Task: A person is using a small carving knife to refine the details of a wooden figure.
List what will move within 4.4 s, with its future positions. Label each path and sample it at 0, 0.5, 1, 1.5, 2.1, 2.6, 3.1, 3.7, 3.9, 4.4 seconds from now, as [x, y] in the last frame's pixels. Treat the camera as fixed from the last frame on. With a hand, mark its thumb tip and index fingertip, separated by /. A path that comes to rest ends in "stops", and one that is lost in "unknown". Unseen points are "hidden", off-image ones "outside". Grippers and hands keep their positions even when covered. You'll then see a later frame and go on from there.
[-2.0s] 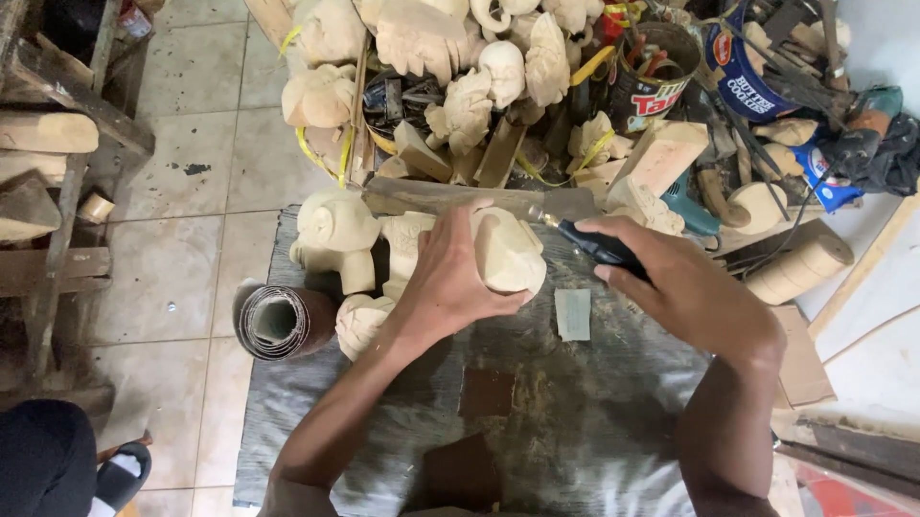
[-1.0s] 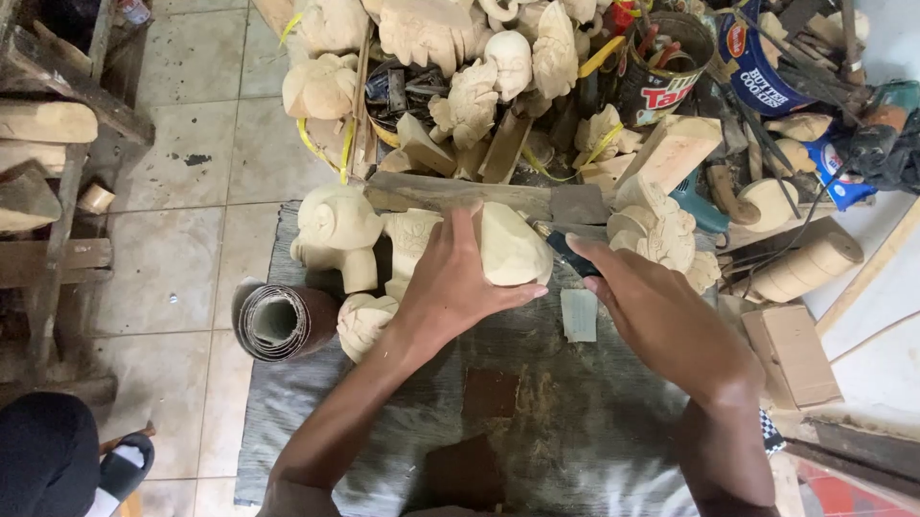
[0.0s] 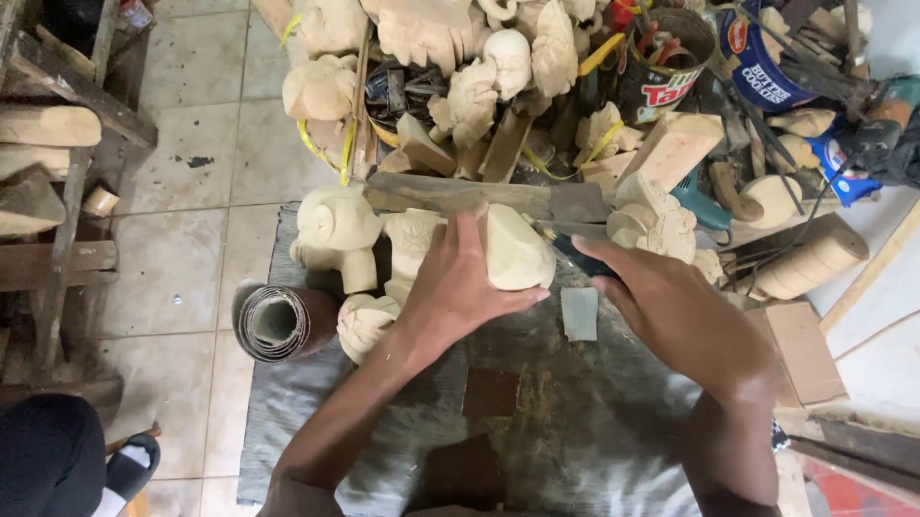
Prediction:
black rotary carving tool: [581, 256] [581, 255] [582, 255] [583, 258] [579, 254] [582, 258] [578, 260] [569, 257] [570, 258] [588, 273]
left hand: [545, 298]/[478, 202] [546, 301]/[481, 202] [546, 305]/[480, 206] [544, 309]/[487, 210] [542, 306]/[482, 208] [540, 307]/[481, 205] [533, 308]/[479, 211] stops
right hand: [594, 282]/[573, 243] [595, 282]/[571, 240] [595, 281]/[572, 239] [598, 283]/[574, 242] [594, 283]/[568, 241] [595, 288]/[571, 245] [592, 291]/[567, 243] [581, 292]/[557, 246] [579, 292]/[556, 244] [594, 304]/[570, 255]

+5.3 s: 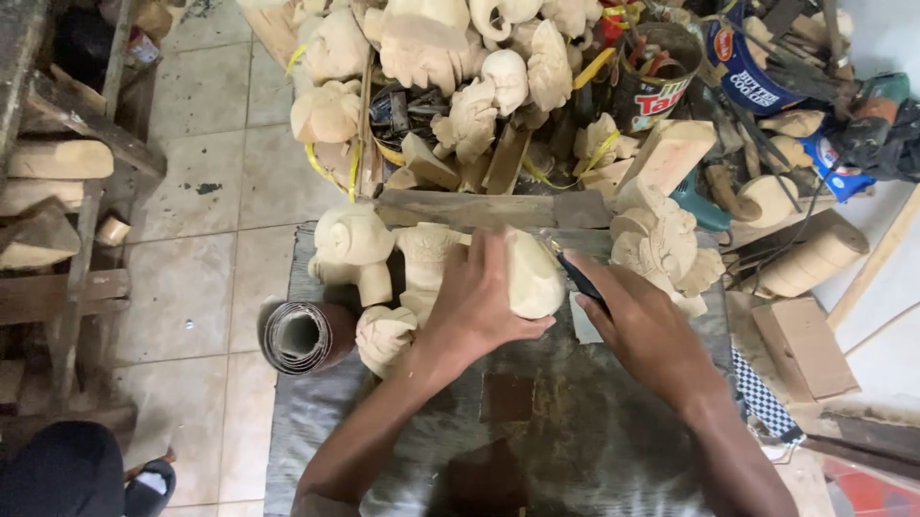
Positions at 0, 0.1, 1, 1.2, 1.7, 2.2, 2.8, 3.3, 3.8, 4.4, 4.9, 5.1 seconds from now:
rounded pale wooden head blank: [530, 274] [533, 278] [535, 283] [535, 284] [533, 285] [522, 283] [522, 325] [526, 301] stops
black rotary carving tool: [581, 279] [586, 284] [601, 289] [601, 290] [597, 274] [605, 304] [580, 329] [582, 322] [586, 328] stops
left hand: [548, 325]/[510, 231] [546, 329]/[511, 235] [553, 338]/[509, 235] [553, 339]/[509, 235] [547, 340]/[510, 240] [541, 336]/[507, 219] [541, 315]/[512, 276] [543, 313]/[512, 245] [541, 307]/[508, 250] stops
right hand: [581, 299]/[569, 251] [588, 299]/[575, 253] [610, 330]/[580, 275] [636, 349]/[576, 278] [618, 308]/[592, 250] [595, 315]/[590, 281] [589, 336]/[576, 305] [581, 333]/[573, 294] [579, 341]/[580, 295] [581, 338]/[578, 293] [575, 349]/[579, 301] [581, 354]/[578, 306]

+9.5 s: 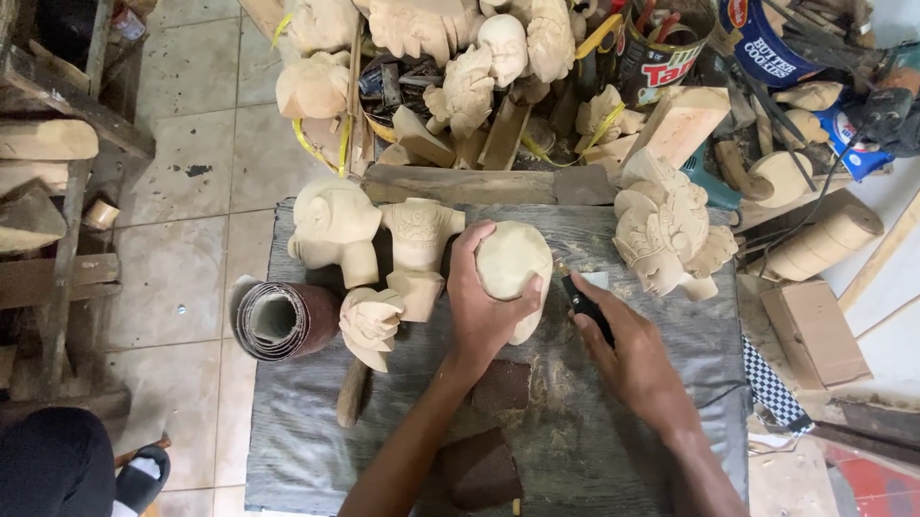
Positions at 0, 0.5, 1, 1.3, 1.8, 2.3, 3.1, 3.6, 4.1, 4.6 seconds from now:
rounded pale wooden head blank: [513, 273] [513, 273] [512, 272] [513, 271] [514, 273] [520, 261] stops
black rotary carving tool: [585, 306] [587, 308] [584, 306] [588, 310] [626, 294] [597, 272] [602, 294] stops
left hand: [535, 279]/[491, 227] [537, 283]/[490, 227] [534, 278]/[490, 228] [532, 279]/[489, 228] [538, 279]/[488, 225] [543, 265]/[494, 214] stops
right hand: [576, 330]/[573, 278] [579, 325]/[571, 278] [575, 327]/[571, 279] [578, 330]/[574, 284] [611, 317]/[614, 254] [593, 293]/[582, 242] [600, 311]/[586, 266] [593, 308]/[579, 268] [598, 307]/[583, 263] [599, 304]/[585, 255]

